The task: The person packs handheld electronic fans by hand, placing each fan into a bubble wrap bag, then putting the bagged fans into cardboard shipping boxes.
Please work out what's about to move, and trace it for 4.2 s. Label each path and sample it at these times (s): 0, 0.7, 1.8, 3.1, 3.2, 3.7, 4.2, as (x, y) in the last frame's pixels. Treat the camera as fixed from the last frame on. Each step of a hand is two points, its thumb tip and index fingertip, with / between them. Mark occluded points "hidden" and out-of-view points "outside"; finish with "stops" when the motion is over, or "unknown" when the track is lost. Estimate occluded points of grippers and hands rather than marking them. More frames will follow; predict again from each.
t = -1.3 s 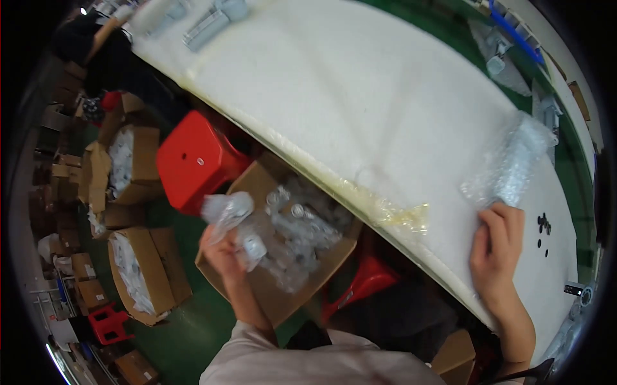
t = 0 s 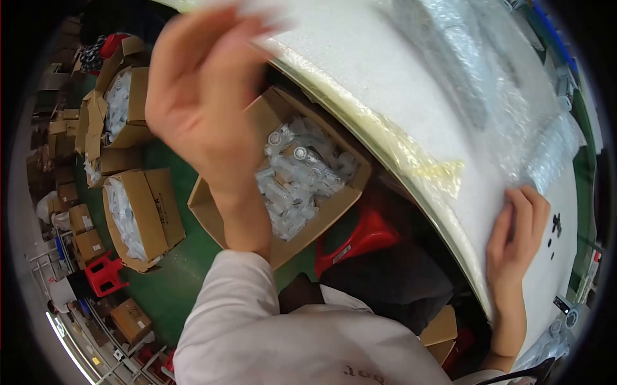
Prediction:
bubble-wrapped handheld fan: (551, 154) (551, 154) (551, 154) (551, 154) (558, 156) (565, 239) (552, 234)
bubble-wrapped handheld fan: hidden hidden (305, 182) (376, 22) stops
left hand: (255, 61)/(266, 34) (308, 191)/(307, 168) (299, 184)/(298, 186) (466, 135)/(496, 116) (455, 153)/(494, 125) (539, 237)/(558, 235) (564, 163)/(556, 162)
right hand: (507, 210)/(508, 190) (531, 232)/(531, 219) (516, 204)/(516, 189) (521, 184)/(544, 166) (522, 185)/(545, 167) (558, 256)/(562, 241) (525, 277)/(536, 268)

